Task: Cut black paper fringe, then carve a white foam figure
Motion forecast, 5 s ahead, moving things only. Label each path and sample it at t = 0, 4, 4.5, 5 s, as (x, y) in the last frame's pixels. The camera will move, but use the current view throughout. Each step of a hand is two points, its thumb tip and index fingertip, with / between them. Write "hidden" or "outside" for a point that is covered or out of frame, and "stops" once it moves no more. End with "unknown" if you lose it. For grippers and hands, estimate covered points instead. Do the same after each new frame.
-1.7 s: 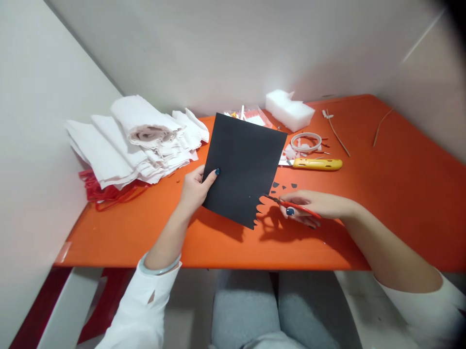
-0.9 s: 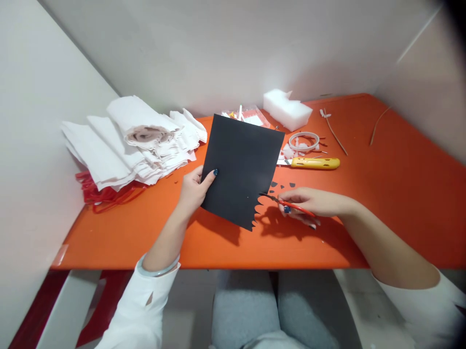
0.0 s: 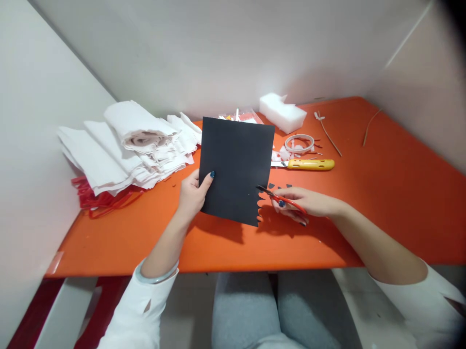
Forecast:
black paper sheet: (235, 170) (261, 189) (263, 191) (265, 184)
left hand: (214, 174)/(214, 173) (236, 200)/(228, 227) (248, 213)/(235, 239) (238, 200)/(240, 214)
right hand: (276, 205)/(281, 211) (276, 181)/(267, 180) (281, 174)/(262, 183) (278, 179)/(273, 177)

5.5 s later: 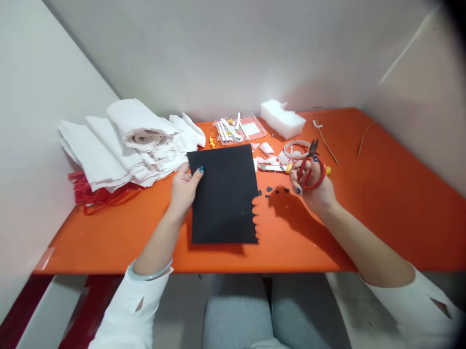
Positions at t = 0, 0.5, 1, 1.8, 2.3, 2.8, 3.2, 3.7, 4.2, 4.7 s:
black paper sheet: (224, 195) (236, 208) (224, 174) (233, 180) stops
red-handled scissors: (312, 167) (283, 181) (286, 192) (281, 207) (282, 208) (281, 208) (280, 207) (278, 205) (285, 195) (285, 196)
left hand: (205, 168)/(202, 163) (226, 181)/(222, 179) (208, 171)/(205, 168) (215, 177)/(212, 172) (215, 178)/(212, 172) (215, 178)/(212, 173) (215, 178)/(212, 173) (217, 178)/(215, 170) (223, 184)/(222, 175) (223, 187)/(219, 187)
right hand: (310, 157)/(299, 168) (268, 190)/(277, 184) (275, 189)/(283, 200) (276, 213)/(288, 219) (276, 214)/(283, 220) (275, 213)/(286, 220) (275, 213)/(282, 220) (275, 214)/(278, 219) (283, 194)/(276, 205) (281, 197)/(281, 207)

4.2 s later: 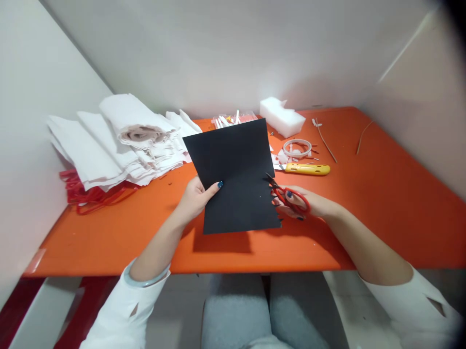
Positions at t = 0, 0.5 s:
left hand: (222, 183)/(221, 174) (223, 186)/(218, 186)

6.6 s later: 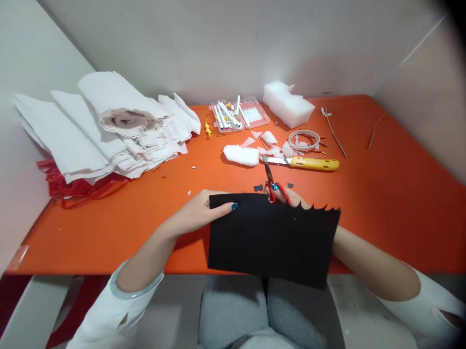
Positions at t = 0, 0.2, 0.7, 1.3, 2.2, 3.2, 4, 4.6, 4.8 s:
black paper sheet: (272, 238) (257, 257) (258, 210) (220, 190) (226, 201) (230, 204) (227, 202) (228, 197) (227, 194)
red-handled scissors: (273, 184) (291, 177) (298, 174) (297, 206) (295, 217) (295, 221) (286, 215) (285, 207) (283, 206)
left hand: (236, 208)/(236, 212) (237, 211)/(238, 212) (199, 163)/(230, 174) (205, 167)/(204, 164) (213, 174)/(211, 170) (218, 177)/(216, 173) (214, 175)/(212, 168) (212, 172)/(209, 165) (210, 171)/(207, 165)
right hand: (270, 185)/(268, 200) (280, 181)/(278, 188) (277, 180)/(287, 178) (291, 211)/(299, 217) (293, 233)/(300, 231) (287, 230)/(296, 234) (284, 223)/(287, 229) (280, 220)/(284, 222) (276, 214)/(282, 219)

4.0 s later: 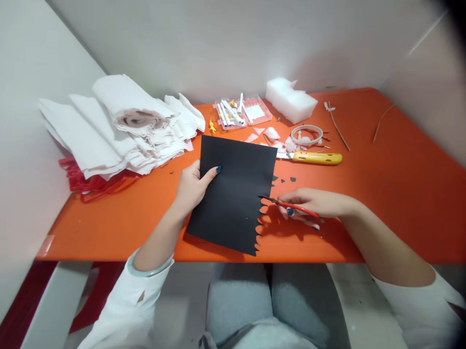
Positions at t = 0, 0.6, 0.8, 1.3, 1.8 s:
black paper sheet: (232, 194) (232, 189) (231, 186) (239, 180) (252, 211)
red-handled scissors: (288, 206) (287, 198) (285, 197) (292, 191) (294, 200)
left hand: (219, 169)/(216, 163) (216, 166)/(214, 160) (215, 165)/(212, 160) (206, 163)/(217, 164) (223, 184)/(220, 180)
right hand: (286, 213)/(289, 219) (281, 209)/(286, 213) (279, 204)/(284, 209) (290, 197)/(287, 204) (287, 211)/(297, 213)

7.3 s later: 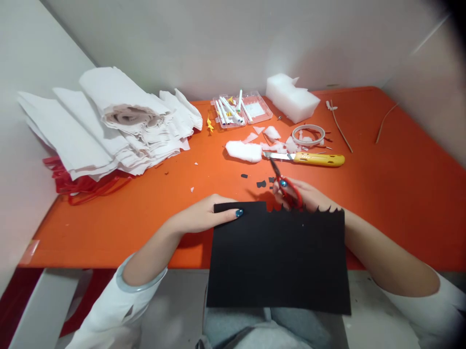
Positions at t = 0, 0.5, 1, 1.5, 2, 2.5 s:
black paper sheet: (279, 258) (267, 259) (265, 167) (251, 171) (235, 170) (240, 171)
red-handled scissors: (285, 184) (271, 201) (320, 157) (332, 155) (322, 163) (310, 188)
left hand: (241, 214)/(238, 224) (249, 217)/(233, 226) (246, 158)/(246, 151) (241, 153)/(237, 155) (229, 153)/(224, 155) (234, 154)/(229, 156)
right hand: (278, 182)/(273, 190) (266, 218)/(267, 207) (298, 162)/(309, 160) (326, 146)/(320, 154) (320, 166)/(323, 180) (302, 197)/(303, 199)

